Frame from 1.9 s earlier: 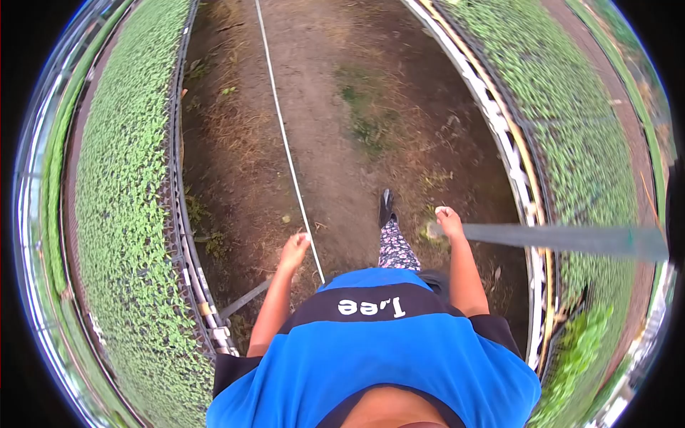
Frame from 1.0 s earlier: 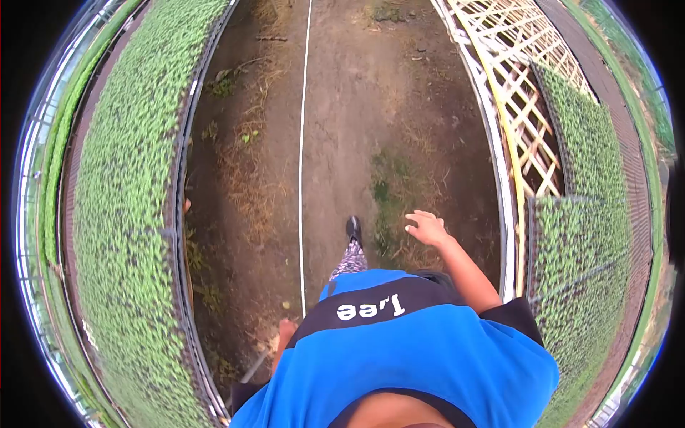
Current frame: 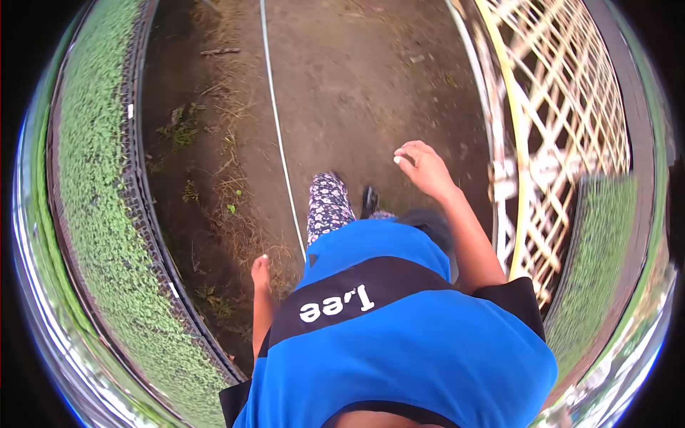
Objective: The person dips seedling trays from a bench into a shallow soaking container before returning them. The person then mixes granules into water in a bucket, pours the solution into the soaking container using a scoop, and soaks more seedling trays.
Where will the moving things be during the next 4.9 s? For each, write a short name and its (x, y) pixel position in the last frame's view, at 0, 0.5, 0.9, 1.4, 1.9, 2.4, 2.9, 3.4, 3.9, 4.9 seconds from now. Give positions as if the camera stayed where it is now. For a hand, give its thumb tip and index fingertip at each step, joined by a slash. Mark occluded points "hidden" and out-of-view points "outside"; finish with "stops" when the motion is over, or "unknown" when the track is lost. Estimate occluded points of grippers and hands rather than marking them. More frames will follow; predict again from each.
left hand: (266, 255)/(269, 259) (235, 115)/(237, 125) outside (225, 3)/(227, 10) outside outside outside unknown
right hand: (401, 162)/(402, 155) (363, 8)/(367, 5) outside outside unknown

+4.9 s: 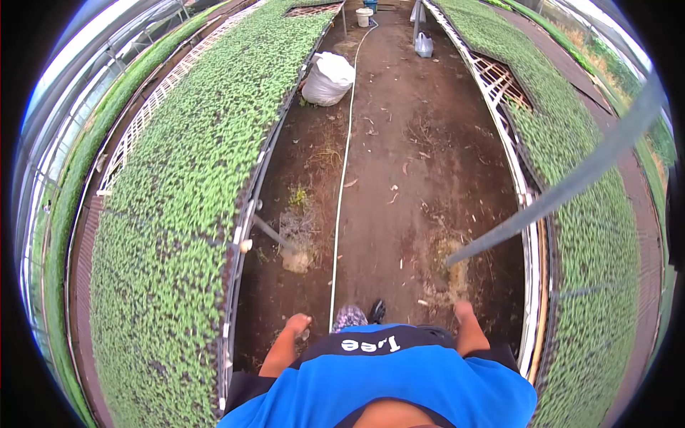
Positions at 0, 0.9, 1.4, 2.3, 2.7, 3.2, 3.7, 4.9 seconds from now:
black plastic seedling tray: hidden hidden (289, 0) (289, 0) (289, 0) (289, 0) (289, 0) outside
left hand: (310, 317)/(306, 320) (349, 87)/(347, 91) (356, 101)/(352, 107) (371, 34)/(370, 37) (362, 51)/(362, 55) (351, 40)/(352, 43) (371, 39)/(374, 39) (366, 35)/(368, 38)
right hand: (453, 304)/(455, 306) (463, 137)/(462, 142) (425, 59)/(426, 61) (428, 38)/(428, 41) (368, 4)/(367, 6) (313, 2)/(312, 3) (283, 17)/(282, 19) outside

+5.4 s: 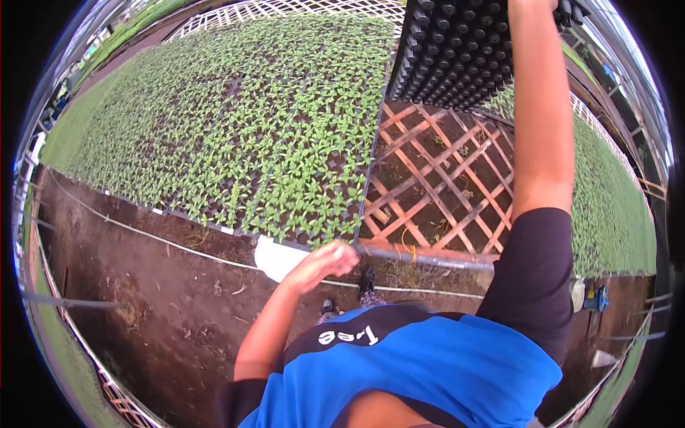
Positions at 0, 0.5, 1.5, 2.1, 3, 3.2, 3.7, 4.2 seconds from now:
black plastic seedling tray: (514, 109) (563, 307) (570, 375) (614, 348) (630, 332) (631, 328) (629, 317) (612, 313)

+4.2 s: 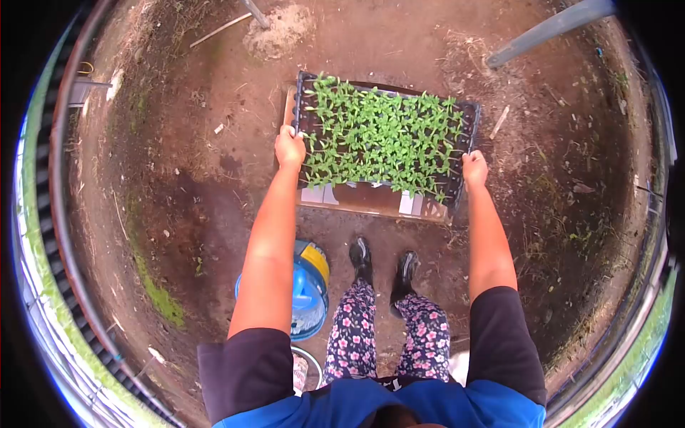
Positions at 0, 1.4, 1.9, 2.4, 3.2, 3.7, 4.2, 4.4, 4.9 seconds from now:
black plastic seedling tray: (383, 141) (318, 188) (318, 188) (367, 135) (371, 129) (375, 126) (367, 130) (372, 129) (376, 134)
left hand: (299, 134)/(292, 137) (241, 305)/(231, 304) (274, 319)/(262, 322) (276, 321)/(266, 324) (227, 284)/(215, 282) (280, 161)/(281, 161) (284, 123)/(288, 130) (287, 125)/(291, 129) (316, 120)/(308, 124)
right hand: (463, 153)/(468, 160) (273, 216)/(265, 211) (286, 231)/(281, 230) (416, 182)/(415, 179) (443, 183)/(445, 182) (455, 157)/(454, 158) (446, 145)/(446, 140) (449, 143)/(447, 139) (442, 131)/(444, 135)

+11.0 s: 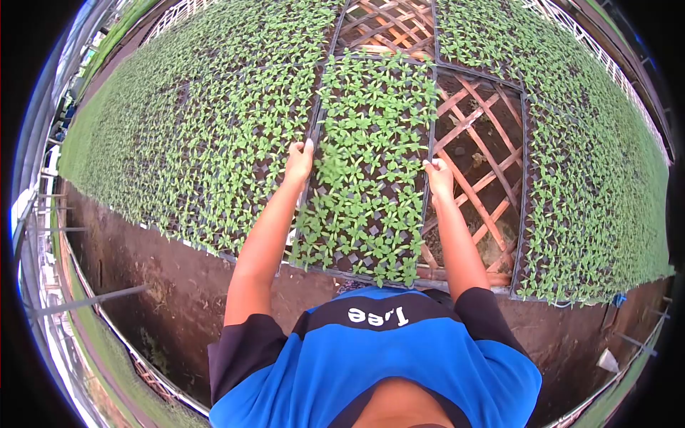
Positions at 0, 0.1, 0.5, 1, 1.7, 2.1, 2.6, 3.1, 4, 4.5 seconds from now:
black plastic seedling tray: (369, 169) (368, 170) (378, 157) (387, 65) (402, 50) (397, 33) (397, 33) (397, 33) (397, 33) hidden
left hand: (310, 140)/(306, 147) (320, 147)/(314, 151) (333, 127)/(324, 130) (346, 6)/(339, 7) (351, 1)/outside (387, 28)/(386, 27) (389, 57)/(394, 62) (407, 123)/(412, 124) (527, 373)/(524, 370) (582, 347)/(579, 346)
right hand: (425, 163)/(425, 164) (421, 160)/(423, 161) (425, 136)/(429, 143) (424, 12)/(430, 17) (431, 5)/(437, 6) (416, 27)/(417, 33) (421, 59)/(418, 63) (428, 146)/(426, 144) (526, 401)/(526, 396) (570, 386)/(568, 383)

